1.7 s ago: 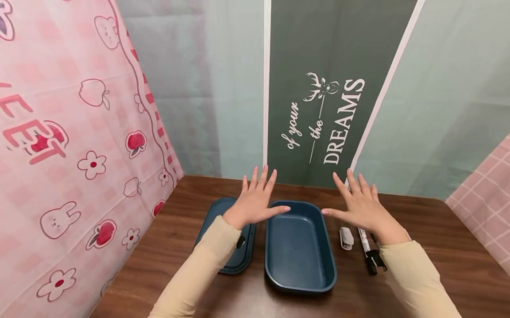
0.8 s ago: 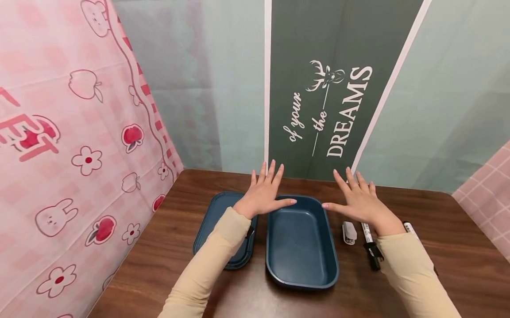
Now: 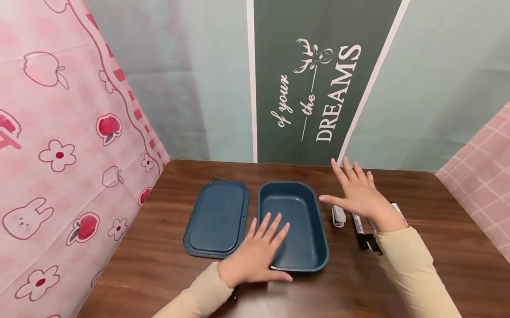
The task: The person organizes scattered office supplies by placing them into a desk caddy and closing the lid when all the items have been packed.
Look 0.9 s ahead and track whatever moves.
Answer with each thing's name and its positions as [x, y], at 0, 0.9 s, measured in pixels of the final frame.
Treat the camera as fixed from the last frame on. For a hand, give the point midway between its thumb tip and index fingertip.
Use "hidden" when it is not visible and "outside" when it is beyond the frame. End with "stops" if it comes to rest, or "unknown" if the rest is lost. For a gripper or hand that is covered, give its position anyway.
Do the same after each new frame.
left hand: [297, 251] [287, 244]

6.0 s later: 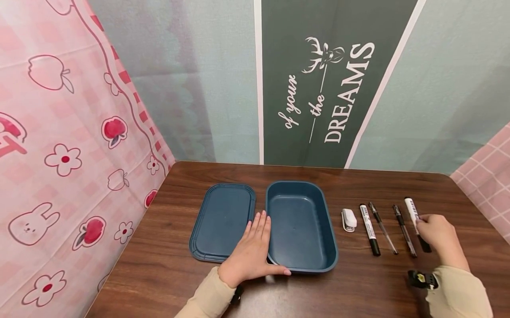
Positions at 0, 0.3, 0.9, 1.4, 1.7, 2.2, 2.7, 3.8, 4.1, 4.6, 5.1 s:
white marker with black cap: hidden [412, 221] [397, 216] [378, 213] [369, 215] [362, 210] [354, 208] [332, 205] [326, 204] [320, 204] [312, 201]

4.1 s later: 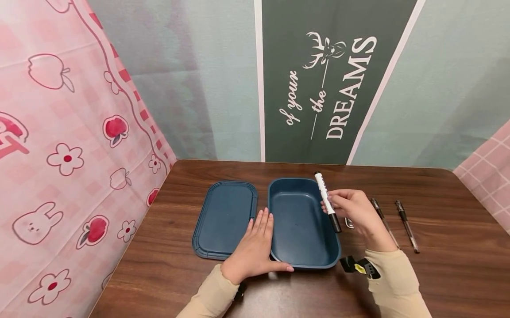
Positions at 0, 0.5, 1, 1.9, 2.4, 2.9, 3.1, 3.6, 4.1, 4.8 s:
white marker with black cap: [328, 201] [322, 202] [313, 198] [300, 197] [289, 203] [283, 210] [280, 213] [276, 218] stops
right hand: [335, 197] [328, 198] [320, 194] [306, 193] [295, 199] [287, 209] [284, 213] [283, 219] stops

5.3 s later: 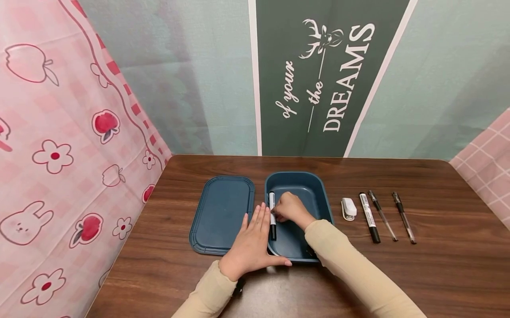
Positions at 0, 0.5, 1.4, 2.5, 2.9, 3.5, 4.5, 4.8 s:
right hand: [281, 216] [280, 215] [278, 203] [285, 189] [292, 184] [308, 180] [338, 179] [345, 179]

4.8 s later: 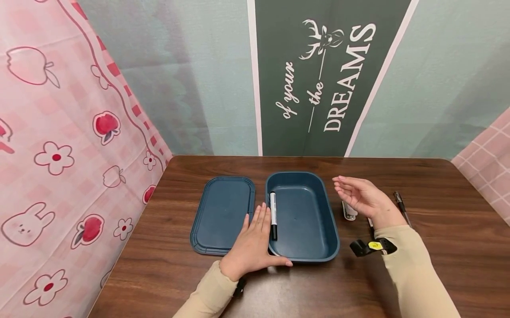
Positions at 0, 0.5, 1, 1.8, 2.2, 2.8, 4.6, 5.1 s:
right hand: [345, 180] [355, 186] [362, 188] [375, 192] [382, 195] [392, 196] [407, 203] [414, 205]

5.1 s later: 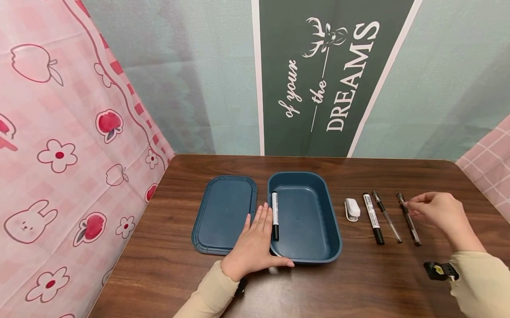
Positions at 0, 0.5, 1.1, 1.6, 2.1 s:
right hand: [418, 205] [427, 208] [432, 209] [426, 214] [422, 217]

